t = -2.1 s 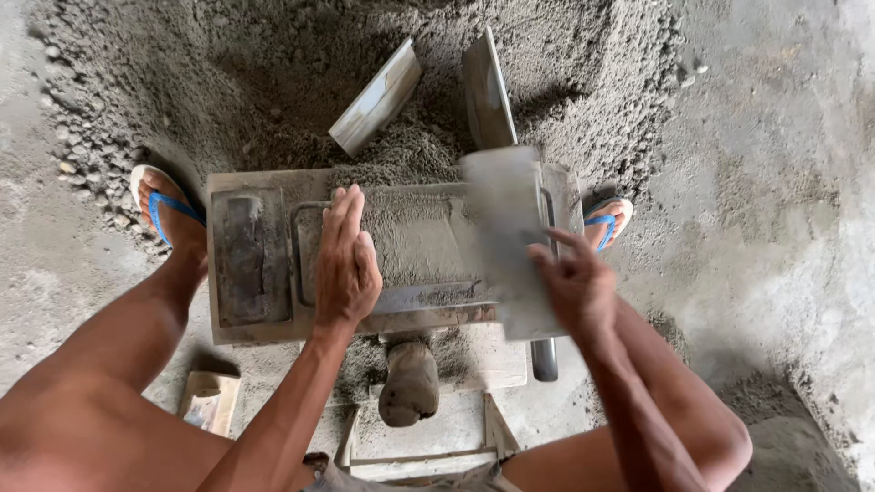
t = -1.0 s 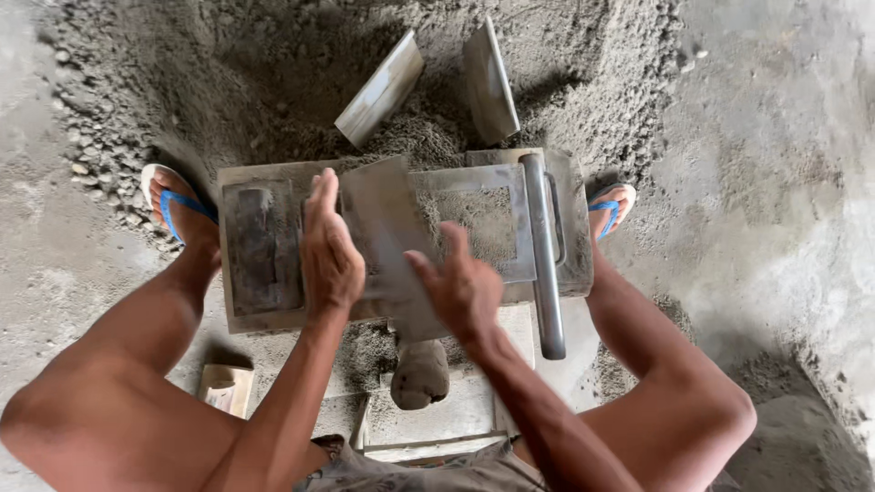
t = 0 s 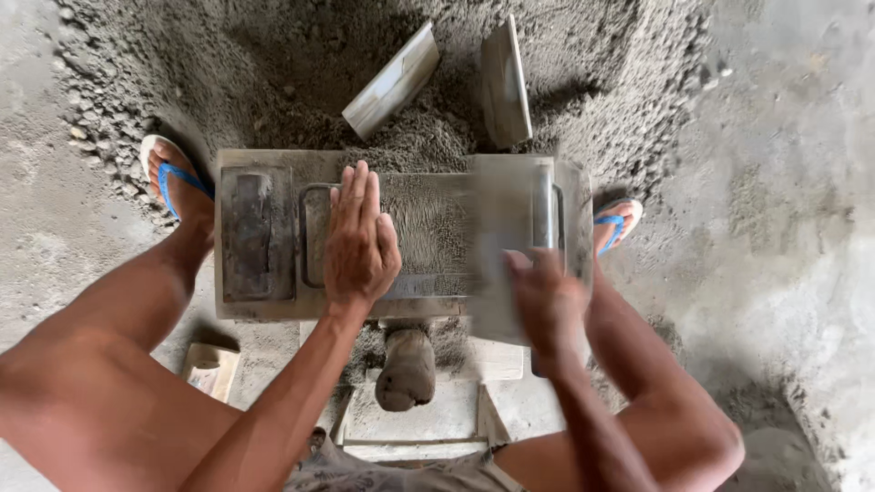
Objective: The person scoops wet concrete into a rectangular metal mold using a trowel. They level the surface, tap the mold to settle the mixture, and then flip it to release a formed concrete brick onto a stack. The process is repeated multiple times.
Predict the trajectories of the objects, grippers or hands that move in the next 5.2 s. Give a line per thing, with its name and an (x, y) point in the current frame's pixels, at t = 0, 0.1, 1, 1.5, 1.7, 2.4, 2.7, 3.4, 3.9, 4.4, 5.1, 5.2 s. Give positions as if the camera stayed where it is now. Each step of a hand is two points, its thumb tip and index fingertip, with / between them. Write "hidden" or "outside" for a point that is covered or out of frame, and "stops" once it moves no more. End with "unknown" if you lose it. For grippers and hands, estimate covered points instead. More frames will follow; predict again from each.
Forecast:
flat metal smoothing trowel: (509, 246) (483, 214) (595, 214) (807, 463) (748, 444) hidden hidden hidden hidden hidden hidden hidden
dark metal press lid: (257, 232) (257, 232) (257, 232) (257, 232) (257, 232) (257, 232) (257, 232) (429, 234) (473, 236) (470, 236) (454, 236) (446, 234)
steel pipe: (543, 246) (543, 246) (543, 246) (543, 246) (543, 246) (543, 246) (543, 246) (576, 280) (599, 278) (609, 298) (512, 356) (502, 347)
left hand: (384, 224)/(376, 183) (385, 227)/(378, 185) (525, 161)/(562, 154) outside/(863, 416) (843, 408)/(830, 412) (458, 226)/(476, 207) (278, 222)/(232, 221) (444, 265)/(415, 219) (498, 274)/(472, 230) (503, 274)/(486, 212) (438, 293)/(421, 211) (435, 295)/(417, 211)
right hand: (507, 270)/(529, 271) (492, 251)/(507, 251) (606, 273)/(612, 256) (798, 490)/(830, 464) (729, 471)/(746, 445) (511, 252)/(489, 235) (382, 265)/(361, 237) (582, 282)/(564, 287) (584, 282)/(565, 283) (595, 293)/(583, 276) (479, 270)/(462, 301) (475, 265)/(466, 292)

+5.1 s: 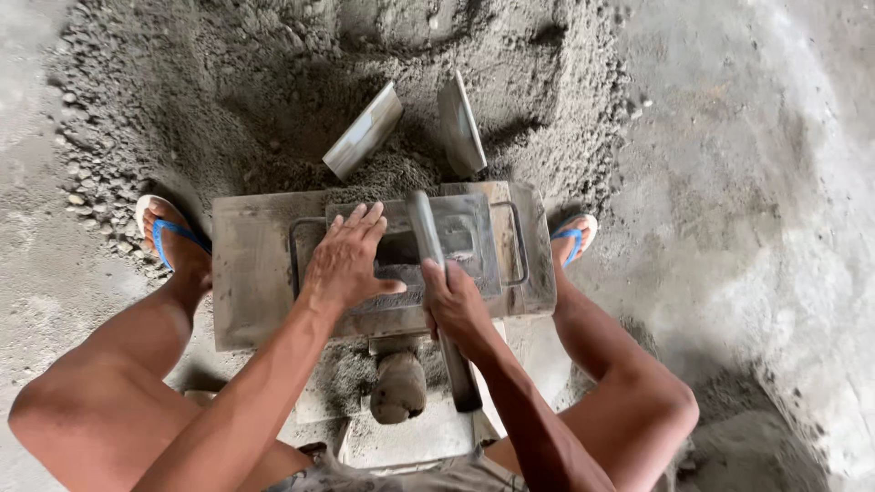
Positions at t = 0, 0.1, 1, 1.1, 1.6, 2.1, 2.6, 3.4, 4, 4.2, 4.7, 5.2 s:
rectangular metal mold with handles: (413, 254) (413, 254) (413, 254) (413, 254) (413, 254) (413, 254) (413, 254) (413, 254) (413, 254) (413, 254) (414, 265) (405, 331)
dark metal press lid: (414, 249) (407, 247) (411, 249) (408, 250) (406, 251) (405, 253) (412, 247) (412, 252) (412, 248) (417, 253) (417, 253) (401, 332)
steel pipe: (443, 301) (442, 293) (438, 287) (440, 271) (442, 278) (442, 279) (443, 293) (433, 294) (447, 304) (527, 297) (533, 255) (525, 256)
left hand: (405, 298)/(385, 231) (403, 300)/(381, 231) (401, 295)/(384, 230) (402, 296)/(382, 231) (397, 299)/(379, 229) (396, 303)/(378, 232) (398, 299)/(382, 230) (390, 287)/(390, 235) (390, 293)/(387, 233) (352, 214)/(328, 198) (306, 216)/(310, 228) (351, 226)/(338, 250)
right hand: (433, 268)/(423, 296) (428, 262)/(425, 289) (423, 251)/(417, 290) (433, 259)/(430, 281) (421, 246)/(424, 295) (429, 271)/(434, 291) (431, 274)/(430, 302) (422, 269)/(424, 296) (437, 283)/(433, 314) (522, 274)/(517, 305) (528, 256)/(541, 251) (517, 364)/(498, 362)

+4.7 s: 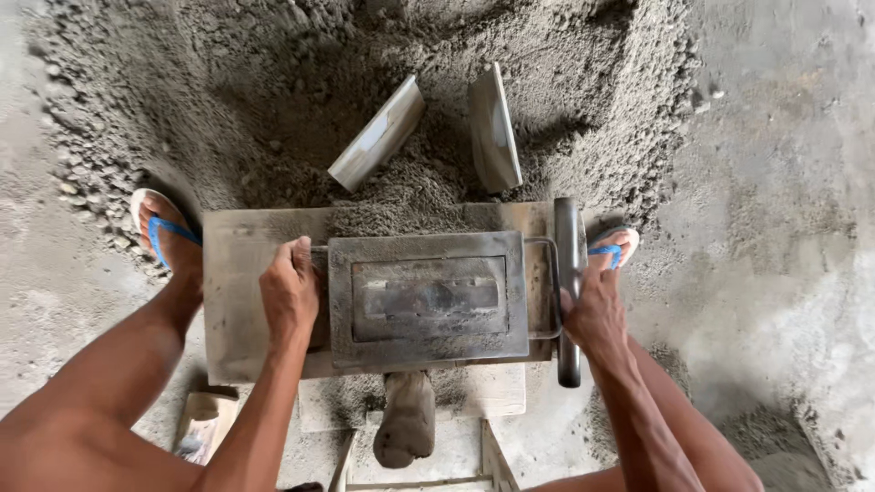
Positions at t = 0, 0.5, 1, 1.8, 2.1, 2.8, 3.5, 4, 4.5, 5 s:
rectangular metal mold with handles: (428, 298) (415, 372) (426, 474) (418, 397) (403, 401) stops
dark metal press lid: (429, 297) (409, 386) (424, 491) (419, 483) (419, 483) outside (229, 298) (243, 341) (243, 341) hidden
gray concrete brick: hidden hidden hidden (417, 443) (417, 443) (417, 443) (417, 443) (417, 443) outside hidden
left hand: (303, 249)/(309, 257) (355, 262)/(342, 281) (291, 440)/(299, 468) (327, 396)/(325, 393) (389, 466)/(381, 466) outside (255, 298)/(229, 307) (295, 416)/(330, 409) unknown
right hand: (562, 294)/(578, 287) (540, 427)/(518, 424) (533, 409)/(504, 431) (526, 390)/(528, 388) outside/(520, 470) outside (250, 290)/(233, 260) (541, 393)/(526, 395) outside unknown

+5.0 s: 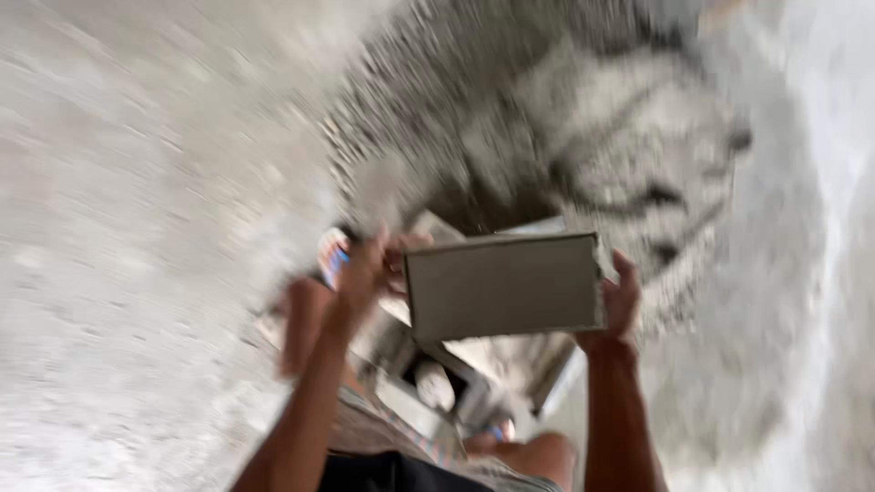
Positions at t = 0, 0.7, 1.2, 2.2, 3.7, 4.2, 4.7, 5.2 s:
gray concrete brick: (505, 286) (347, 149) outside (127, 171) (184, 182) (187, 186) (180, 182) (180, 182)
black rectangular base plate: hidden hidden hidden hidden (193, 207) (217, 219) (101, 220) (183, 280)
left hand: (387, 235)/(422, 252) (236, 203)/(292, 202) outside (100, 168)/(112, 163) (146, 168)/(154, 167) (153, 190)/(162, 193) (65, 182)/(95, 192) (123, 241)/(115, 247)
right hand: (614, 267)/(577, 257) (363, 104)/(356, 113) outside (152, 169)/(161, 164) (220, 194)/(225, 195) (207, 208)/(212, 210) (105, 183)/(132, 194) (165, 292)/(206, 296)

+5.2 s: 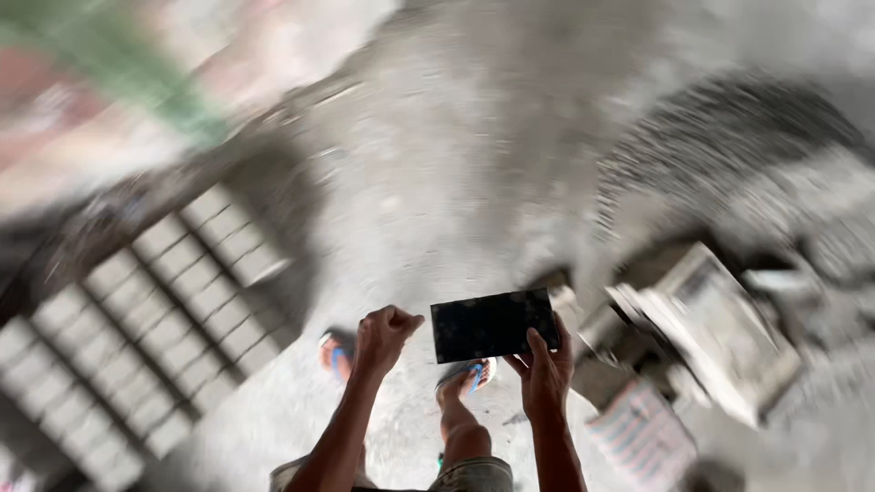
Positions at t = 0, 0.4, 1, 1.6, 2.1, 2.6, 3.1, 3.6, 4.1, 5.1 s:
metal scraper plate: hidden (766, 282) (766, 282) (766, 282) (766, 282) (766, 282) (766, 282) (766, 282) (766, 282) (790, 169)
metal scraper plate: hidden (794, 321) (794, 321) (794, 321) (794, 321) (794, 321) (794, 321) (794, 321) (794, 321) outside
rectangular metal mold with handles: hidden (657, 379) (657, 379) (657, 379) (657, 379) (657, 379) (650, 378) (703, 394) (760, 352) (756, 347)
black rectangular base plate: (494, 325) (774, 429) outside (791, 356) (740, 348) (737, 350) (737, 350) (737, 350) (737, 350) hidden
left hand: (423, 327)/(414, 338) (700, 375)/(688, 358) outside (808, 338)/(782, 326) (744, 344)/(736, 321) (733, 355)/(723, 356) (633, 341)/(612, 331) (669, 343)/(658, 352) (744, 304)/(728, 307) (796, 177)/(796, 174)
right hand: (535, 340)/(552, 321) (842, 483)/(845, 480) outside (832, 381)/(820, 380) (771, 374)/(780, 367) (770, 387)/(762, 397) (684, 414)/(687, 408) (759, 423)/(744, 427) (812, 388)/(798, 383) outside

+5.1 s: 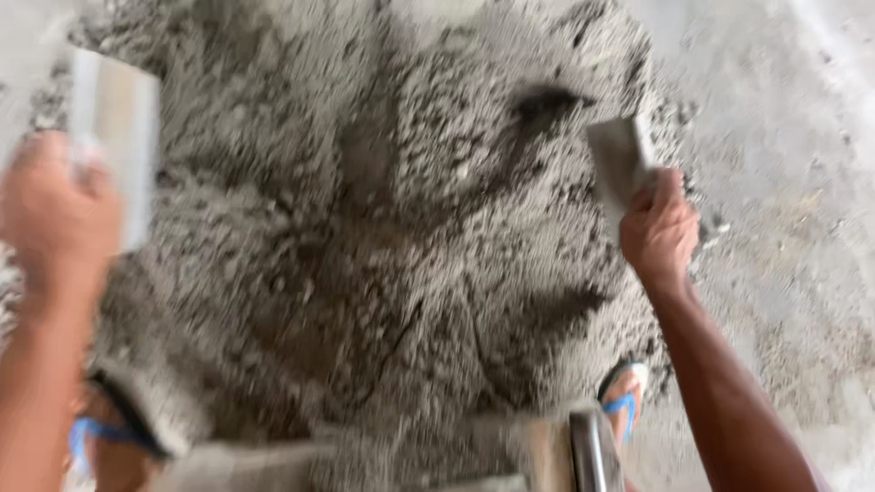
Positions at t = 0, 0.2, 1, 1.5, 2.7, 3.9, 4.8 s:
metal scraper plate: (115, 148) (175, 153) (329, 301) (352, 298) (407, 426) (284, 472) outside
metal scraper plate: (623, 167) (576, 114) (504, 299) (484, 288) outside (372, 423) outside
left hand: (94, 172)/(73, 176) (187, 150)/(175, 165) (311, 361)/(304, 361) (339, 353)/(337, 337) outside outside outside
right hand: (670, 195)/(650, 201) (602, 124)/(594, 143) (523, 328)/(511, 341) (478, 318)/(486, 321) outside outside/(393, 459) outside

